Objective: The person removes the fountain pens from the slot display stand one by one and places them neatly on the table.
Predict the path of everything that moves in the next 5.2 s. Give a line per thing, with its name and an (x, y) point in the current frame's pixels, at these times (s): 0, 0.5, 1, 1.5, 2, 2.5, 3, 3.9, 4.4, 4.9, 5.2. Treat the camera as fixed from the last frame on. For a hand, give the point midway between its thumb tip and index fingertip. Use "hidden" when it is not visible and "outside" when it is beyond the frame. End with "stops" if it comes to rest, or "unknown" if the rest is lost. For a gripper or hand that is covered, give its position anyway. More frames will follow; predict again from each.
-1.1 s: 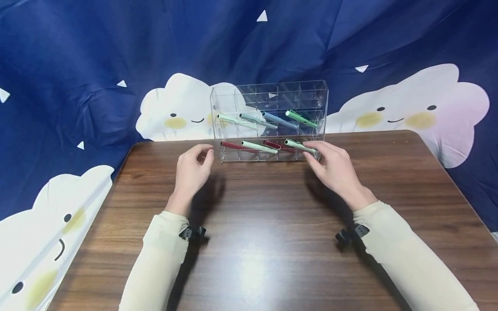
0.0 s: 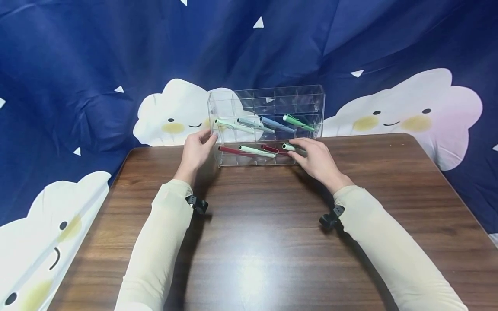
pale mint fountain pen: (294, 149) (294, 149) (296, 146) (299, 143) (302, 140) (311, 145) (319, 157) (330, 173) (330, 179) (330, 183) (330, 184)
right hand: (295, 147) (294, 148) (297, 145) (300, 140) (305, 135) (313, 137) (323, 145) (335, 160) (333, 166) (332, 170) (331, 170)

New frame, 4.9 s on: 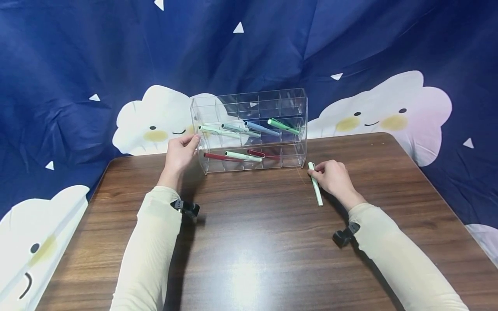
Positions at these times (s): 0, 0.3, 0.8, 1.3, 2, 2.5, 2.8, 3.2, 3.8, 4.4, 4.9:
right hand: (317, 171) (317, 171) (321, 166) (319, 159) (310, 151) (306, 147) (303, 144) (300, 136) (293, 128) (285, 122) (283, 125)

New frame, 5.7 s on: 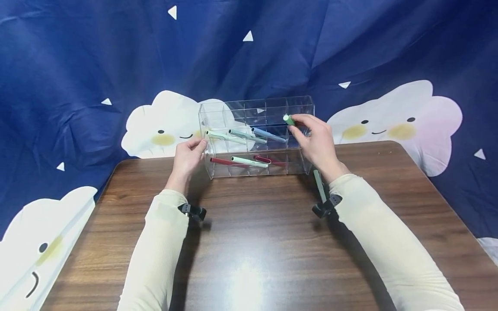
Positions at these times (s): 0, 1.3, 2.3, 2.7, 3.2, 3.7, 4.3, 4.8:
bright green fountain pen: (295, 126) (325, 154) (334, 185) (334, 188) (328, 184) stops
right hand: (296, 123) (327, 146) (335, 174) (334, 178) (336, 168) (331, 153) (313, 144) (297, 139)

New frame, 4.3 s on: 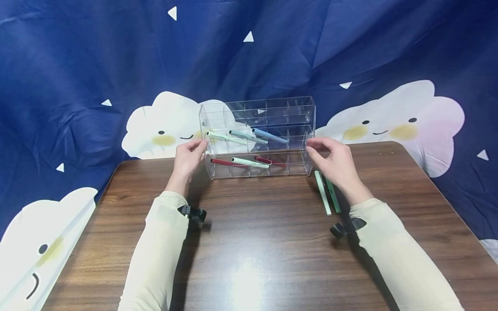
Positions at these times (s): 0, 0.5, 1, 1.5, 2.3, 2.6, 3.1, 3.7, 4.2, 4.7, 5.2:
dark red fountain pen with silver clip: (269, 162) (269, 162) (269, 162) (269, 162) (269, 162) (267, 161) (267, 161) (272, 157) (275, 152) (278, 152) (286, 154)
right hand: (314, 144) (298, 139) (287, 142) (281, 148) (276, 159) (275, 160) (273, 161) (274, 156) (277, 149) (281, 148) (289, 150)

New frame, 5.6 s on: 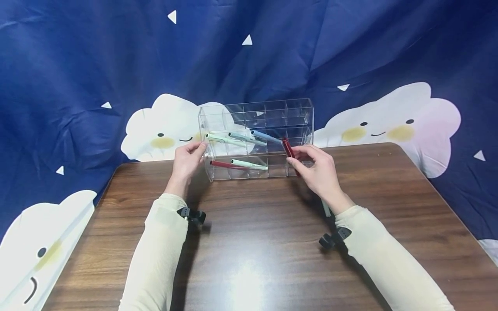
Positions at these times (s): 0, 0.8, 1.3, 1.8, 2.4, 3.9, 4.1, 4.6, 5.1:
dark red fountain pen with silver clip: (292, 156) (315, 168) (325, 172) (334, 173) (341, 181) (342, 191) (337, 187) stops
right hand: (296, 155) (318, 163) (328, 165) (336, 166) (343, 173) (344, 182) (345, 179) (342, 172) (334, 167)

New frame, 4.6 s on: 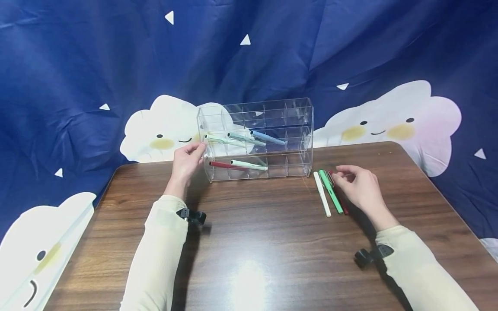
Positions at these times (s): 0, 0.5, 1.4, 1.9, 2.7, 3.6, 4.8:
right hand: (342, 171) (334, 167) (314, 159) (307, 152) (288, 143) (271, 136) (271, 132)

